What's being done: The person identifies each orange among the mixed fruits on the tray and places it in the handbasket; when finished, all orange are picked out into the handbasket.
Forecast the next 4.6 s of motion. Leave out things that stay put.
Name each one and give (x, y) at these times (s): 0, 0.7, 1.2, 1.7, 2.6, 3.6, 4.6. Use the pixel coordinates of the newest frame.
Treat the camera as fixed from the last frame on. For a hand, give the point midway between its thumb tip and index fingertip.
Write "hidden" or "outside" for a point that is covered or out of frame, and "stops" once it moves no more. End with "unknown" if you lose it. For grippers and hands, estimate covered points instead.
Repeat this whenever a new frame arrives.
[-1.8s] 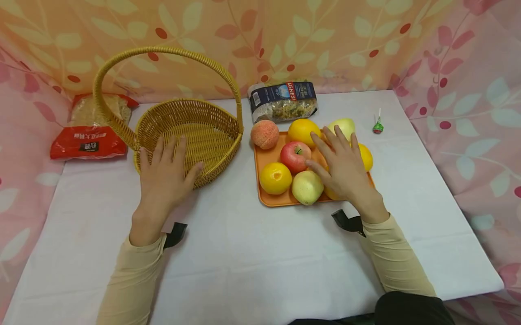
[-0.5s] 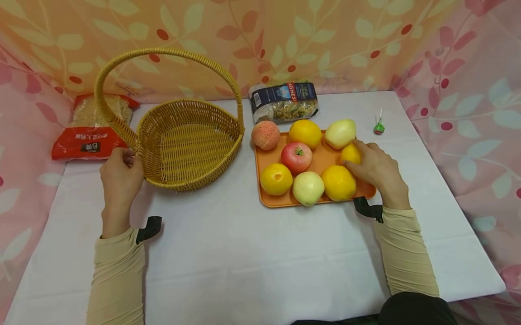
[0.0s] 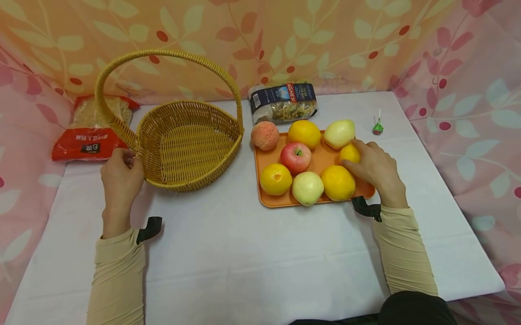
orange: (350, 156) (351, 149) (338, 147) (307, 125) (219, 135) (203, 146) (210, 145)
right hand: (346, 149) (351, 142) (338, 138) (304, 120) (211, 138) (196, 146) (204, 143)

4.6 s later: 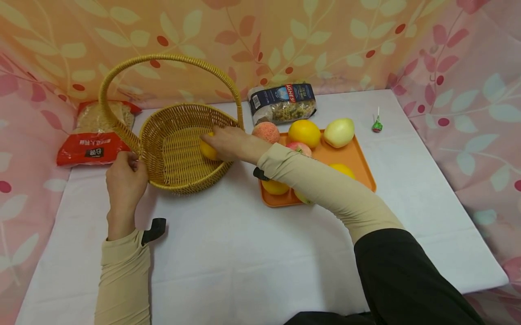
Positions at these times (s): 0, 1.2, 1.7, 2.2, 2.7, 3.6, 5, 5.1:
orange: (304, 134) (304, 134) (304, 134) (299, 132) (300, 132) (295, 114) (194, 140) (189, 142)
right hand: (205, 145) (270, 120) (297, 121) (296, 126) (297, 128) (292, 111) (185, 143) (181, 143)

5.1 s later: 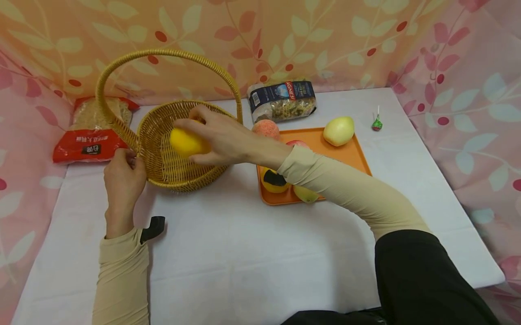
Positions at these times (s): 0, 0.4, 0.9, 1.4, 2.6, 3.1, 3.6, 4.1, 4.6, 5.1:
orange: (188, 141) (178, 151) (183, 159) (186, 162) (183, 160) (188, 163) (185, 164) (191, 164) stops
right hand: (180, 141) (171, 151) (173, 159) (180, 162) (179, 156) (180, 160) (180, 163) (186, 159) stops

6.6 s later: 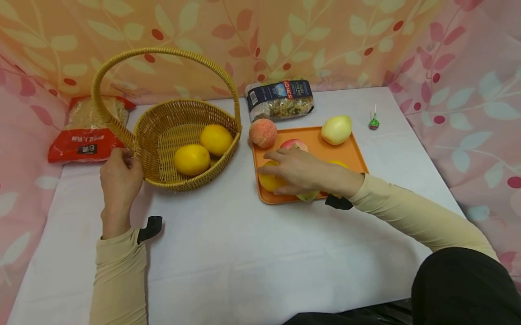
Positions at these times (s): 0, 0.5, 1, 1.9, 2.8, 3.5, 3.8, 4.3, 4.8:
orange: (271, 176) (270, 177) (266, 170) (192, 145) (176, 124) (179, 130) stops
right hand: (265, 183) (267, 184) (261, 174) (186, 147) (168, 123) (172, 128) stops

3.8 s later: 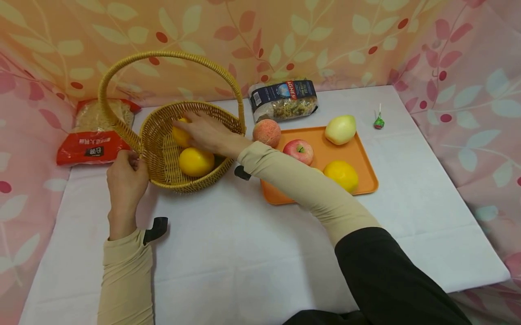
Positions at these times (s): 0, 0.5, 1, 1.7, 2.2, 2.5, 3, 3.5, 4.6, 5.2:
orange: (184, 133) (184, 134) (185, 134) (168, 145) stops
orange: (342, 176) (342, 176) (342, 176) (342, 176) (342, 176) (342, 176) (342, 176) (342, 176) (348, 175) (338, 148)
right hand: (176, 131) (178, 132) (179, 130) (187, 132) (224, 145) (265, 149) (327, 155) (330, 165) (334, 161) (330, 129)

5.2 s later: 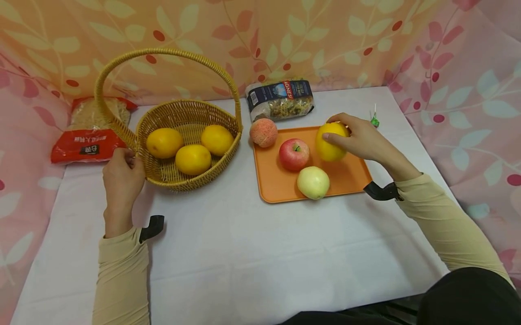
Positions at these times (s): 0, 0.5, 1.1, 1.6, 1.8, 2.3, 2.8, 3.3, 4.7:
orange: (332, 142) (297, 129) (237, 130) (202, 121) (191, 116) (186, 109) (186, 114) (189, 126) (191, 125)
right hand: (326, 128) (290, 117) (226, 124) (190, 115) (179, 111) (176, 105) (177, 115) (185, 118) (201, 121)

